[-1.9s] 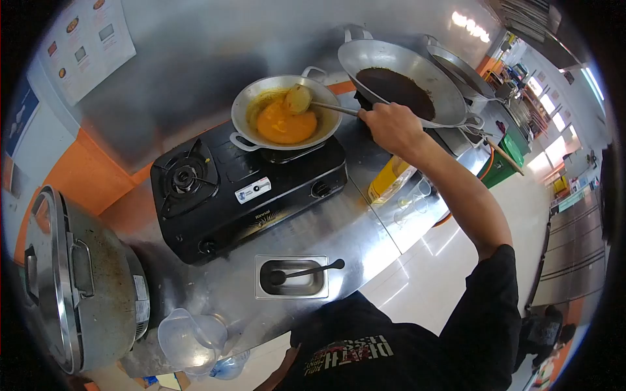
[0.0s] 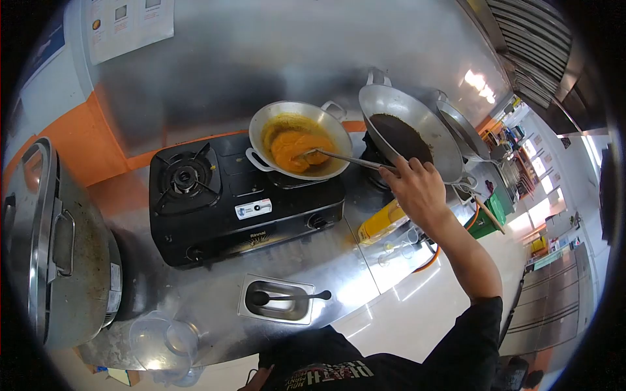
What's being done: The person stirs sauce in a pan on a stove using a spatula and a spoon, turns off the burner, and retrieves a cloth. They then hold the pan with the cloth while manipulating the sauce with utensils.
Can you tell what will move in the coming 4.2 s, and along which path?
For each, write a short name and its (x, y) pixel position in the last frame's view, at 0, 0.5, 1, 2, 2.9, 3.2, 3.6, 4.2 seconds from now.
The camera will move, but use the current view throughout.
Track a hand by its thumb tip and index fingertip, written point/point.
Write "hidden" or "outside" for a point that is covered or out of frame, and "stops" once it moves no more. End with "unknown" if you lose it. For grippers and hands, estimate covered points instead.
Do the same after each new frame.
long metal spatula with wooden handle: (350, 159) (346, 143) (359, 161) (358, 153) (348, 134) (350, 142) (344, 163) (354, 163)
right hand: (397, 181)/(387, 169) (393, 163)/(381, 153) (388, 173)/(379, 169) (390, 170)/(381, 160) (399, 153)/(387, 143) (397, 157)/(390, 151) (392, 172)/(384, 167) (397, 181)/(386, 166)

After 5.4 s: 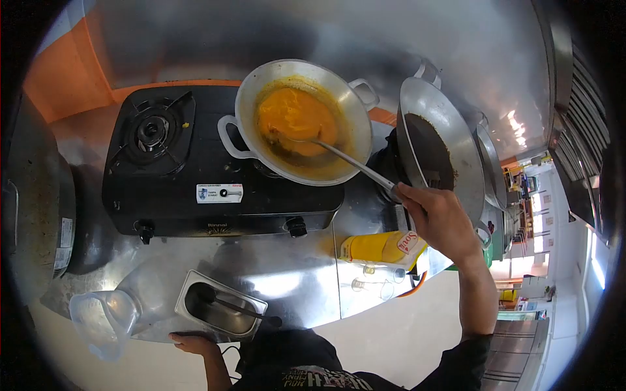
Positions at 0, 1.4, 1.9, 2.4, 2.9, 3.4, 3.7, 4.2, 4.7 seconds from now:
long metal spatula with wooden handle: (352, 161) (361, 115) (365, 161) (382, 191) (384, 179) (377, 180) (367, 184) (372, 180) (381, 185)
right hand: (408, 203)/(401, 191) (435, 167)/(424, 144) (427, 217)/(419, 194) (444, 246)/(440, 225) (446, 243)/(445, 225) (433, 243)/(432, 226) (421, 234)/(416, 219) (431, 213)/(419, 202) (451, 204)/(432, 199)

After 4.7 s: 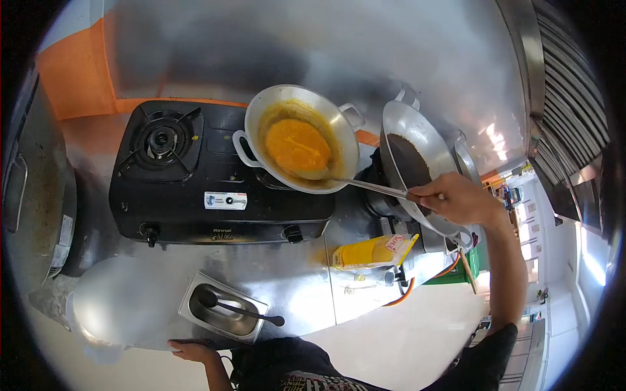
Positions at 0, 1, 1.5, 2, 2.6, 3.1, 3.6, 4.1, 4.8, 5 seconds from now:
long metal spatula with wooden handle: (370, 186) (371, 181) (372, 212) (365, 213) (364, 215) (360, 213) (360, 211) (362, 209) stops
black plastic spoon: (240, 311) (240, 311) (242, 307) (230, 301) (297, 145) (300, 150) (295, 147) (287, 144) (300, 148) (288, 149)
left hand: (167, 342)/(173, 341) (169, 341)/(169, 345) (255, 304)/(233, 306) (252, 311)/(236, 306) (294, 170)/(296, 154) (299, 157)/(296, 157) (295, 151)/(293, 150) (291, 149)/(286, 149) (302, 152)/(298, 152) (294, 156)/(287, 157)
right hand: (427, 196)/(412, 195) (424, 200)/(410, 205) (404, 246)/(391, 244) (396, 246)/(384, 243) (396, 269)/(385, 244) stops

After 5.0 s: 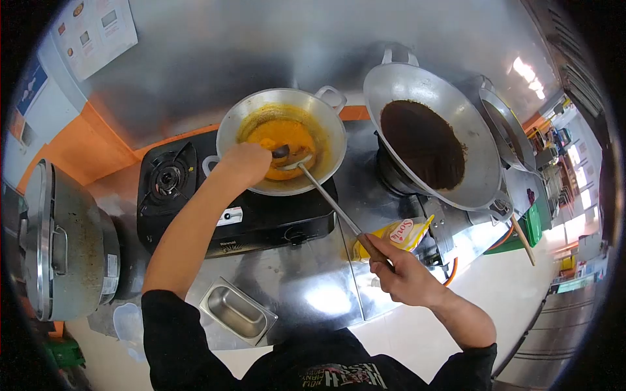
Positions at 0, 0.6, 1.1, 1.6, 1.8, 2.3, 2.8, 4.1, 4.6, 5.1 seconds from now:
long metal spatula with wooden handle: (335, 205) (330, 201) (333, 205) (333, 205) (333, 204) (334, 205) (362, 219) (325, 189) (341, 188) (326, 207)
black plastic spoon: (265, 156) (271, 148) (257, 158) (270, 149) (254, 158) (268, 151) (240, 157) (253, 158) (247, 167) (236, 154)
left hand: (257, 165)/(255, 167) (263, 155)/(263, 155) (240, 171)/(246, 166) (263, 156)/(261, 156) (242, 168)/(243, 166) (260, 155)/(259, 153) (232, 158)/(233, 158) (239, 165)/(242, 158) (231, 174)/(236, 170) (217, 166)/(232, 156)
right hand: (374, 268)/(369, 240) (368, 262)/(361, 235) (370, 262)/(362, 234) (369, 262)/(361, 233) (370, 263)/(364, 236) (371, 264)/(361, 235) (405, 275)/(391, 246) (372, 247)/(361, 209) (399, 230)/(386, 205) (366, 246)/(367, 231)

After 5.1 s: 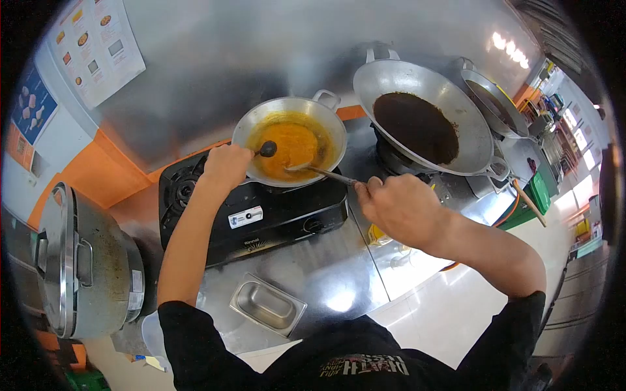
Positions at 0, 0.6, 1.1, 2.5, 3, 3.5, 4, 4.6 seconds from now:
long metal spatula with wooden handle: (337, 177) (336, 180) (316, 162) (335, 190) (342, 191) (337, 192) (337, 188) (332, 193)
black plastic spoon: (252, 154) (248, 155) (246, 151) (287, 158) (267, 168) (269, 165) (258, 140) (260, 163)
left hand: (237, 166)/(249, 158) (236, 165)/(244, 159) (239, 161)/(239, 156) (279, 163)/(279, 163) (255, 175)/(258, 175) (260, 179)/(260, 176) (244, 152)/(240, 152) (248, 170)/(248, 165)
right hand: (376, 204)/(374, 193) (381, 204)/(372, 192) (371, 187)/(353, 168) (380, 237)/(371, 229) (384, 234)/(376, 229) (367, 234)/(361, 225) (370, 230)/(365, 222) (373, 233)/(365, 227)

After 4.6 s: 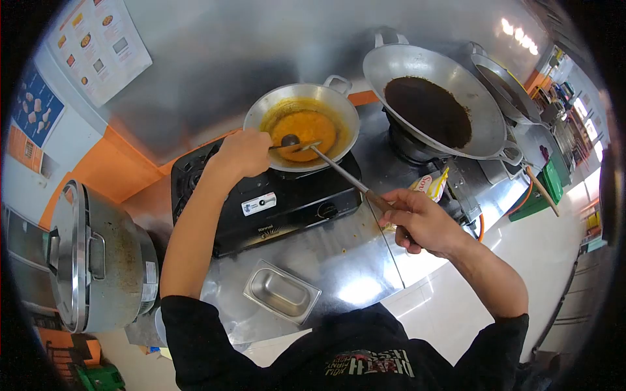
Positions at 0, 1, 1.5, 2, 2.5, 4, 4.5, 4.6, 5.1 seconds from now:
long metal spatula with wooden handle: (345, 175) (330, 148) (342, 159) (355, 160) (326, 148) (375, 169) (363, 173) (358, 171) (341, 176)
black plastic spoon: (272, 148) (256, 129) (245, 139) (251, 121) (242, 119) (271, 140) stops
left hand: (260, 155)/(260, 150) (278, 141)/(276, 133) (267, 141)/(267, 136) (265, 129)/(264, 128) (249, 127)/(249, 124) (264, 149)/(262, 144) (265, 151)/(264, 145) (265, 152)/(263, 145) (268, 148)/(270, 143)
right hand: (388, 215)/(380, 209) (364, 177)/(362, 159) (393, 190)/(387, 173) (413, 194)/(404, 178) (350, 170)/(351, 158) (442, 201)/(430, 186) (418, 208)/(409, 186) (405, 210)/(398, 187) (377, 197)/(370, 194)

